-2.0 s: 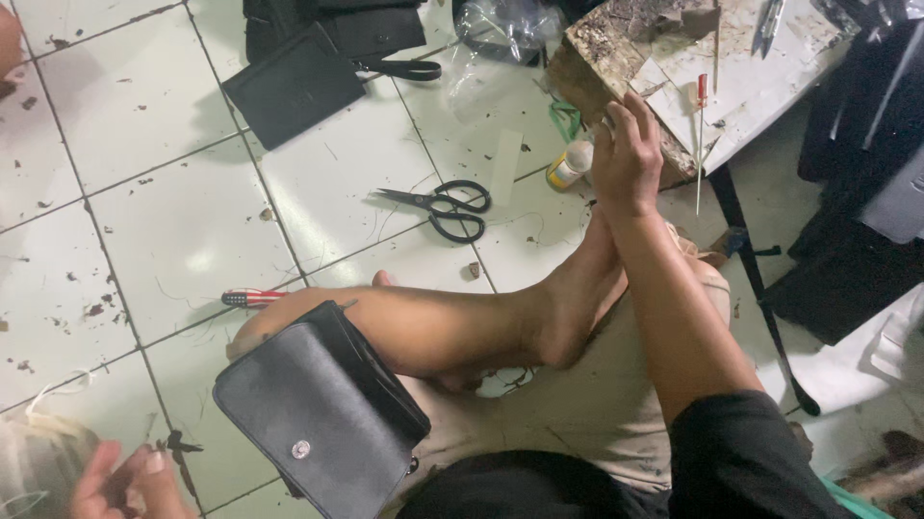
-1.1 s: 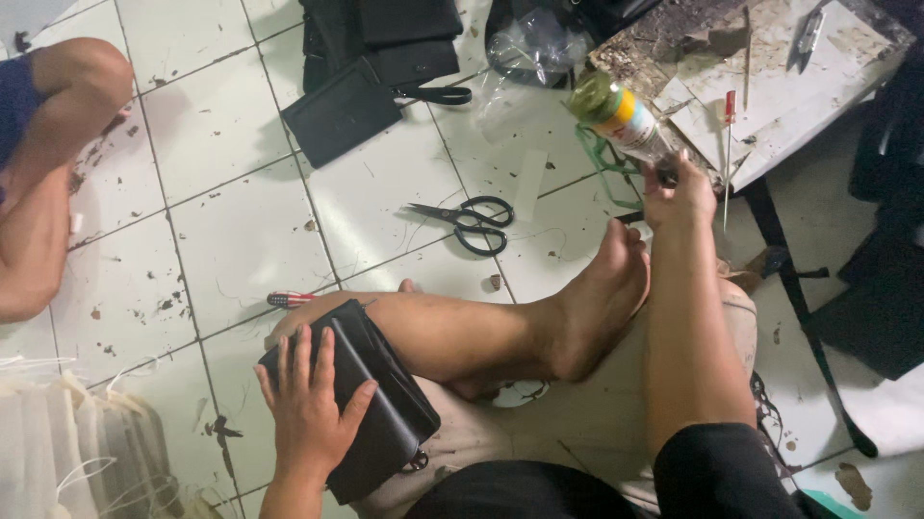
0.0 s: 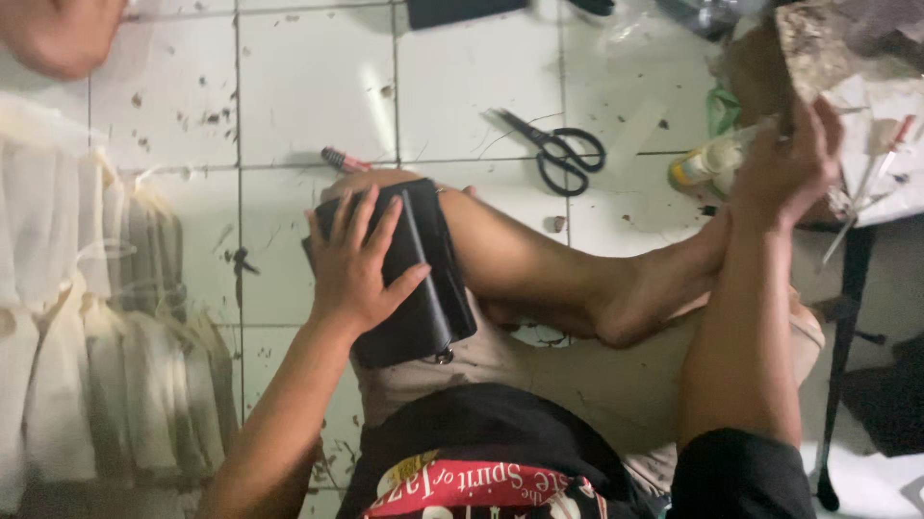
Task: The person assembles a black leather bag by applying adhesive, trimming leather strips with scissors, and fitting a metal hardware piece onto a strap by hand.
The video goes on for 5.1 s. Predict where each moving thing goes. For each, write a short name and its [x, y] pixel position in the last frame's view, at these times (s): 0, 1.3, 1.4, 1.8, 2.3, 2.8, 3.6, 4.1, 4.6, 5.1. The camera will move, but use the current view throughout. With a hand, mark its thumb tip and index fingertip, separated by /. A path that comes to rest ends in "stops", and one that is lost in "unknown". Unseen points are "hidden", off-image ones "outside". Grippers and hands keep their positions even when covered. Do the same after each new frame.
small dark rag: hidden [441, 315] [441, 328] [440, 329] [395, 181] [408, 191] [430, 307] [429, 321] [399, 167] [442, 188]
left hand: [428, 275]/[400, 209] [407, 259]/[393, 208] [410, 262]/[397, 209] [407, 259]/[394, 208] stops
right hand: [777, 138]/[798, 100] [452, 321]/[441, 320] [452, 330]/[440, 328] [446, 331]/[442, 331] [396, 185]/[400, 186] [414, 216]/[409, 211] [440, 316]/[431, 312] [447, 330]/[429, 324] [407, 173]/[400, 156] [485, 354]/[476, 350]

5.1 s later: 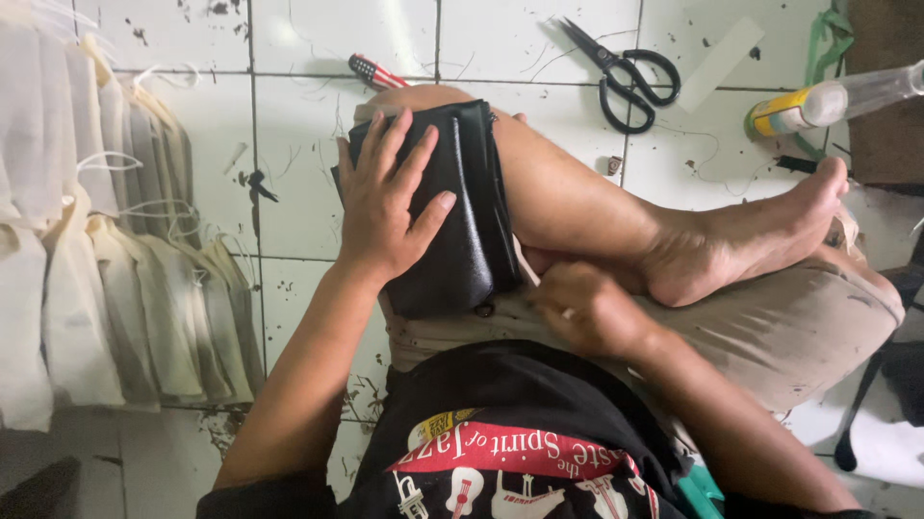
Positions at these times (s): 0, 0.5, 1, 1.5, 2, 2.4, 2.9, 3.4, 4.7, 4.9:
black leather clutch bag: [440, 211] [439, 221] [439, 204] [443, 205] [450, 224] [448, 240] [463, 271] [475, 283] [444, 255] [444, 254]
small dark rag: [505, 120] [545, 148] [502, 110] [512, 109] [492, 102] [544, 140] [499, 148] [494, 145] [577, 142] [577, 142]
left hand: [453, 206]/[437, 139] [471, 132]/[470, 96] [481, 118]/[476, 108] [479, 118]/[470, 110] [458, 126]/[455, 118] [416, 147]/[413, 139] [446, 205]/[447, 187] [449, 219]/[453, 201] [414, 157]/[409, 158] [399, 151]/[403, 151]
right hand: [537, 312]/[528, 307] [558, 168]/[565, 151] [500, 87]/[495, 80] [524, 78]/[520, 75] [494, 96]/[490, 82] [543, 148]/[542, 127] [502, 152]/[496, 132] [486, 159]/[485, 138] [554, 298]/[544, 293] [540, 301]/[546, 273]

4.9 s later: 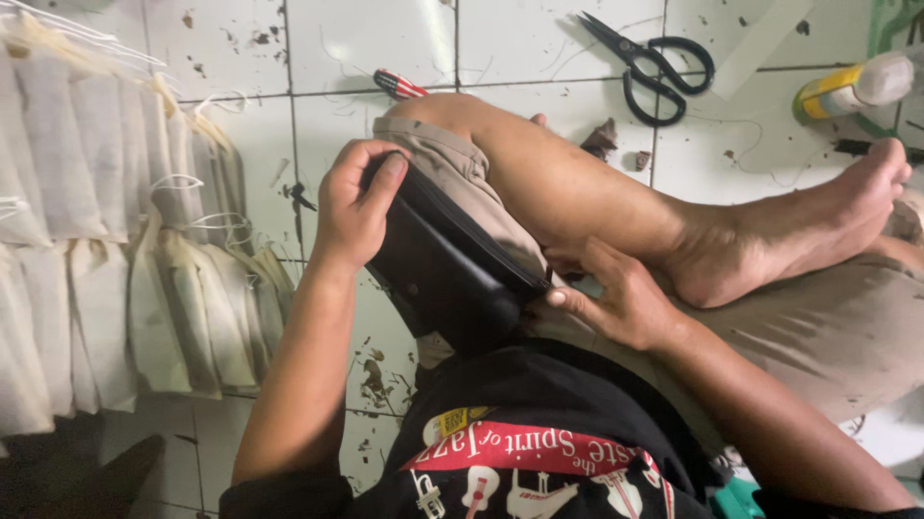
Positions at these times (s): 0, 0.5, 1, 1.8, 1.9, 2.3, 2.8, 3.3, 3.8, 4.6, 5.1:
black leather clutch bag: [448, 259] [413, 254] [478, 198] [455, 252] [444, 259] [453, 238] [427, 207] [435, 211] [446, 187] [477, 183] [484, 187]
left hand: [399, 165]/[405, 163] [243, 233]/[189, 134] [391, 222]/[398, 237] [306, 212]/[343, 253] [312, 214]/[325, 250] [371, 194]/[376, 158] [509, 275]/[485, 197] [359, 267]/[373, 256] [400, 215]/[401, 222] [355, 220]/[357, 205] [383, 297]/[394, 253]
right hand: [547, 303]/[554, 275] [529, 313]/[532, 303] [463, 330]/[463, 302] [587, 307]/[572, 248] [589, 330]/[569, 281] [541, 308]/[539, 285] [469, 241]/[481, 160] [487, 217]/[511, 151] [423, 245]/[438, 136] [518, 78]/[540, 64] [554, 116]/[555, 125]

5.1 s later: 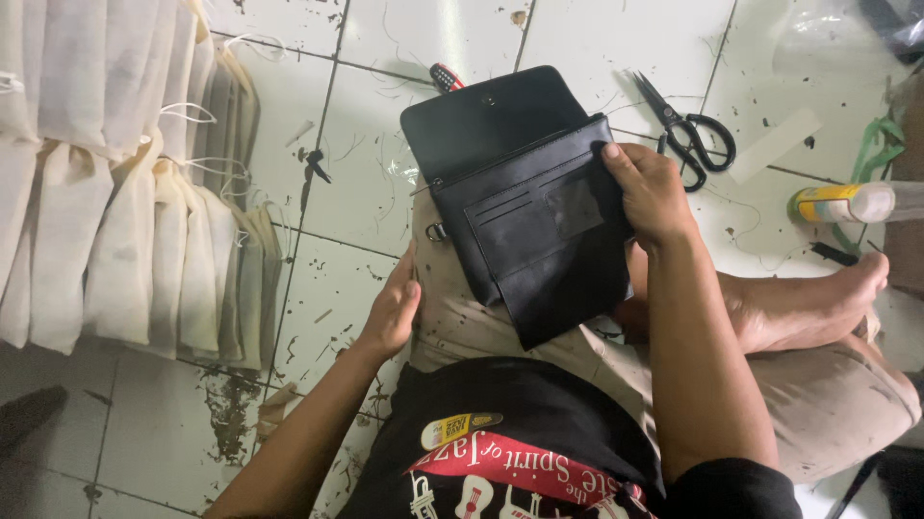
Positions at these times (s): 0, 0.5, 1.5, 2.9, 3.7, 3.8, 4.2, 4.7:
black leather clutch bag: [523, 205] [494, 216] [498, 195] [482, 198] [477, 219] [484, 221] [486, 226] [495, 214]
small dark rag: [635, 188] [635, 188] [627, 192] [582, 185] [467, 117] [452, 122] [488, 117] [598, 218]
left hand: [418, 286]/[427, 245] [395, 308]/[396, 305] [547, 272]/[540, 189] [539, 280]/[468, 175] [539, 291]/[476, 181] [538, 295]/[476, 186] [542, 303]/[484, 194] [545, 297]/[489, 191]
right hand: [611, 158]/[604, 165] [584, 212]/[591, 226] [620, 207]/[625, 204] [586, 213]/[581, 185] [478, 125]/[476, 124] [472, 139]/[466, 137] [498, 133]/[488, 127] [603, 240]/[595, 226]

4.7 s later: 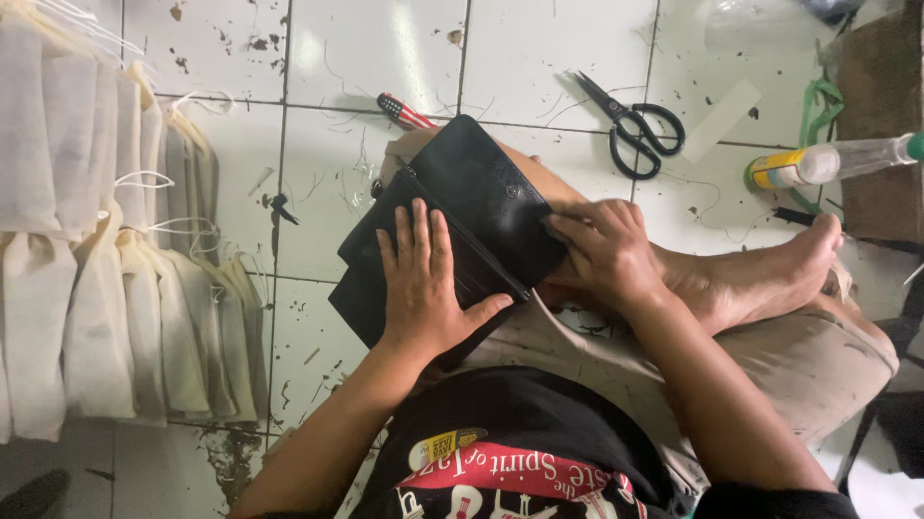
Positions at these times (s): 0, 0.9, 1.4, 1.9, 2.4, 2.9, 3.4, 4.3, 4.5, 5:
black leather clutch bag: [450, 238] [476, 236] [482, 240] [487, 239] [489, 239] [487, 243] [482, 240] [471, 240] stops
small dark rag: [553, 225] [595, 167] stops
left hand: [513, 310]/[440, 217] [497, 250]/[491, 218] [492, 160]/[476, 154] [482, 141]/[470, 152] [470, 135]/[460, 157] [477, 140]/[464, 156] [429, 172]/[422, 151] [455, 190]/[436, 169] [452, 185]/[436, 168] [303, 248]/[287, 252]
right hand: [563, 245]/[553, 232] [560, 228]/[574, 218] [565, 237]/[570, 222] [568, 235]/[575, 213] [519, 263]/[534, 284] [536, 265]/[541, 285] [531, 271]/[535, 267] [477, 278]/[473, 231] [499, 287]/[504, 277] [562, 214]/[570, 198]

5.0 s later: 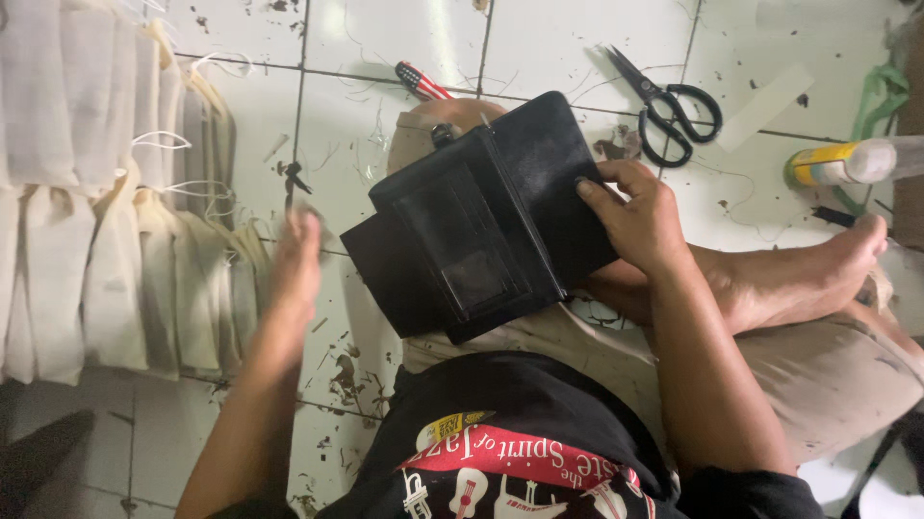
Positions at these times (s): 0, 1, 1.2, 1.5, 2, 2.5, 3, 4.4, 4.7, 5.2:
black leather clutch bag: [484, 219] [483, 225] [483, 226] [487, 223] [477, 216] [480, 213] [470, 224] [457, 231] [456, 231] [466, 230]
black scissors: [666, 107] [666, 107] [666, 107] [666, 107] [655, 98] [677, 106] [656, 124] [504, 197] [563, 155] [527, 204]
left hand: [309, 219]/[296, 221] [396, 211]/[392, 209] [381, 200]/[382, 174] [407, 198]/[405, 171] [387, 185]/[388, 190] [408, 195]/[398, 152] [391, 190]/[379, 185] [370, 198]/[363, 167] [371, 185]/[392, 168] [391, 200]/[388, 190]
right hand: [578, 196]/[587, 180] [603, 199]/[609, 198] [601, 199]/[608, 198] [602, 197]/[607, 198] [682, 150]/[690, 131] [688, 153]/[712, 127] [636, 168]/[664, 118] [502, 231]/[549, 192] [555, 187]/[616, 179] [535, 242]/[563, 189]

